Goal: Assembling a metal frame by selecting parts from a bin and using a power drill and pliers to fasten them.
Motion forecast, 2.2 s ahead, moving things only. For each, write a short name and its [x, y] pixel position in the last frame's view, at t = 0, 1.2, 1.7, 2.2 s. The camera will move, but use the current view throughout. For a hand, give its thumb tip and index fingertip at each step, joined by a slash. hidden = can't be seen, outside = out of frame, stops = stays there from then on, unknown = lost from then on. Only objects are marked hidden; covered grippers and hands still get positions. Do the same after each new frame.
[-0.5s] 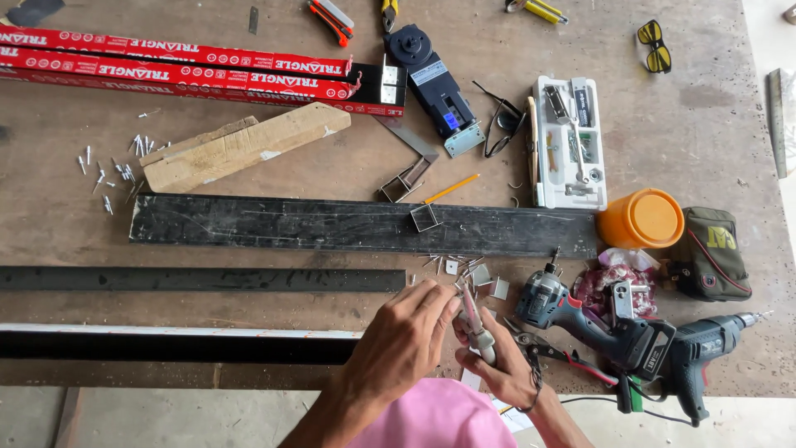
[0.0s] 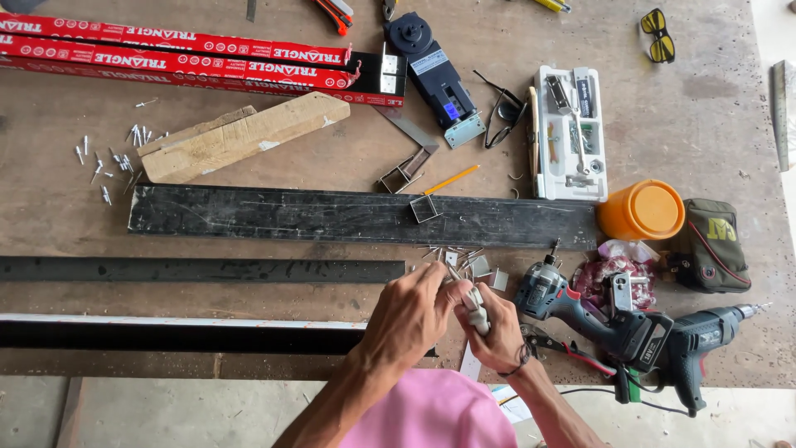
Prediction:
long-nose locking pliers: [474, 311] [468, 267] [473, 293] [476, 298]
small metal piece: [453, 274] [458, 231] [462, 258] [466, 264]
left hand: [467, 287]/[446, 295] [459, 240]/[458, 236] [460, 270]/[462, 259] [462, 275]/[464, 264]
right hand: [460, 309]/[473, 315] [460, 295]/[466, 295] [455, 324]/[455, 332] [456, 327]/[452, 325]

